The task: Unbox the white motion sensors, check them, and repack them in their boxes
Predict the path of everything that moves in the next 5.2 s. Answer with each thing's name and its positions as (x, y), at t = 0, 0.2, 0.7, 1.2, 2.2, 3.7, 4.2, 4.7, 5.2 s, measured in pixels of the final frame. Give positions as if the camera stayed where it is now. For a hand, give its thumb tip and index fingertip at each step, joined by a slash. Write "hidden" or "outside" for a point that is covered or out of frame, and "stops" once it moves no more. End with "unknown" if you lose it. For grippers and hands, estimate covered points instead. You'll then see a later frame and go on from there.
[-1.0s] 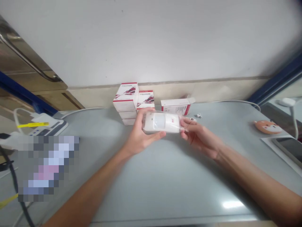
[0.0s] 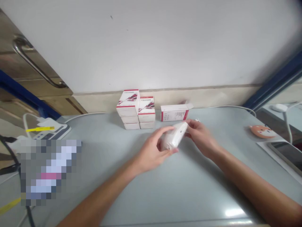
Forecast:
white motion sensor in plastic wrap: (174, 136) (165, 129) (167, 129) (166, 128) (163, 143) (178, 120) (172, 117) (176, 132) hidden
red and white sensor box: (174, 113) (174, 113) (174, 113) (174, 113) (174, 113) (162, 142) (162, 143) (169, 145) (167, 144)
left hand: (177, 148)/(173, 128) (161, 128)/(158, 121) (151, 122)/(164, 120) (167, 128)/(163, 135) (156, 115)/(159, 133) (162, 142)/(159, 129) (159, 138)/(157, 129) (164, 150)/(158, 131) unknown
right hand: (180, 123)/(181, 128) (180, 123)/(181, 131) (180, 124)/(183, 132) (180, 124)/(183, 132) (174, 164)/(166, 130) (179, 138)/(187, 124) (183, 132)/(183, 123) (190, 130)/(184, 131) (190, 125)/(186, 125)

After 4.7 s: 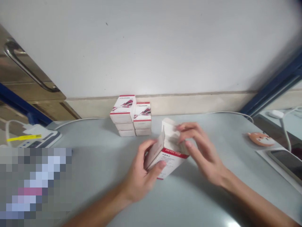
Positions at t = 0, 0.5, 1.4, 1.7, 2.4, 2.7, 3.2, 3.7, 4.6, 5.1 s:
red and white sensor box: (165, 156) (163, 155) (159, 152) (157, 147) (160, 147) (158, 147) (156, 148) (155, 149) (158, 151) (155, 145)
white mounting bracket: hidden (186, 133) (153, 142) (152, 138) (158, 143) (158, 141) (152, 141) (154, 142) hidden hidden
small white swivel mount piece: hidden hidden hidden hidden (185, 120) (168, 133) (166, 140) hidden hidden hidden
right hand: (187, 141)/(181, 142) (188, 133)/(184, 133) (161, 139)/(155, 148) (180, 126)/(173, 114) (188, 126)/(184, 118) (171, 140)/(166, 138) (173, 147)/(168, 133) (169, 150)/(168, 146) (172, 150)/(168, 147) (161, 162)/(160, 136)

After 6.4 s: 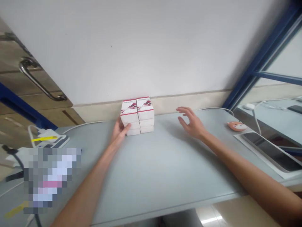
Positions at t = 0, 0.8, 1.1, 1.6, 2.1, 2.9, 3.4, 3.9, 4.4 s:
red and white sensor box: (145, 107) (207, 98) (208, 98) (209, 98) (205, 100) stops
red and white sensor box: (129, 110) (193, 100) (193, 100) (194, 99) (155, 122) (155, 130) (155, 131) (152, 129) (150, 130)
stack of red and white boxes: (139, 125) (201, 115) (201, 114) (201, 114) (195, 113) stops
left hand: (132, 123)/(126, 113) (196, 109)/(183, 102) (195, 109)/(183, 101) (200, 108)/(192, 98) (139, 119)/(155, 123) (154, 142)/(157, 134) (154, 141)/(157, 130) (152, 139)/(154, 125) (151, 138)/(157, 126)
right hand: (178, 118)/(175, 111) (216, 101)/(206, 99) (217, 101)/(207, 99) (217, 101)/(210, 99) (171, 127)/(169, 118) (172, 117)/(164, 119) (171, 126)/(161, 122) (172, 131)/(163, 129) (161, 135)/(157, 129)

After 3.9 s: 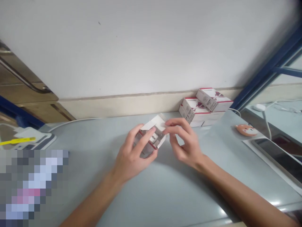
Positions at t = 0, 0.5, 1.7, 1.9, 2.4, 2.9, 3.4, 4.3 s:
red and white sensor box: (150, 136) (148, 137) (151, 132) (149, 130) (150, 131) (148, 128) (148, 132) (148, 137)
white motion sensor: hidden hidden hidden hidden hidden (147, 129) (151, 133) (161, 133)
left hand: (150, 145)/(153, 131) (148, 144)/(157, 131) (147, 140)/(151, 125) (147, 140)/(150, 124) (149, 141)/(155, 126) (145, 138)/(144, 120) (146, 140)/(150, 124) (153, 144)/(157, 132)
right hand: (175, 137)/(164, 137) (161, 141)/(157, 135) (170, 138)/(161, 135) (161, 146)/(153, 139) (158, 147)/(158, 146) (175, 126)/(175, 127) (175, 127)/(170, 124) (167, 133)/(165, 136)

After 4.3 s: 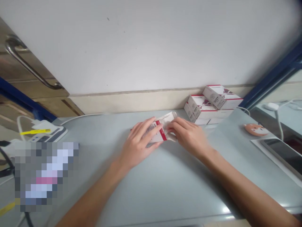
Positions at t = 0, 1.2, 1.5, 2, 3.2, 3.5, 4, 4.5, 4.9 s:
red and white sensor box: (154, 131) (142, 124) stops
white motion sensor: (166, 128) (167, 130) (165, 139) (149, 133) (161, 144) (171, 155) (166, 151) (167, 148) (165, 148)
clear plastic bag: hidden (173, 123) (194, 110) (171, 117) (172, 114) stops
left hand: (158, 139)/(162, 126) (161, 134)/(164, 127) (159, 135)/(164, 134) (148, 131)/(153, 122) (156, 141)/(167, 137) (162, 150)/(172, 148) (158, 144)/(170, 145) (160, 141)/(172, 142) (158, 140)/(171, 144)
right hand: (172, 128)/(169, 131) (184, 113)/(182, 118) (215, 100)/(215, 101) (184, 113)/(184, 116) (174, 119)/(170, 127) (230, 90)/(219, 96) (208, 98)/(201, 100) (212, 97)/(213, 103) (217, 95)/(219, 101)

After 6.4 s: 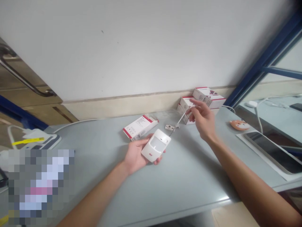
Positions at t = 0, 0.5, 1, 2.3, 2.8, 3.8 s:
white motion sensor: (156, 146) (152, 140) (151, 139) (156, 140) stops
left hand: (151, 139)/(159, 138) (146, 134)/(155, 131) (146, 135)/(153, 129) (148, 135)/(153, 123) (149, 135)/(151, 122) (149, 136)/(154, 127)
right hand: (191, 109)/(188, 102) (169, 131)/(160, 126) (181, 111)/(178, 111) (184, 111)/(181, 111) (185, 111)/(183, 110) (184, 111)/(184, 107)

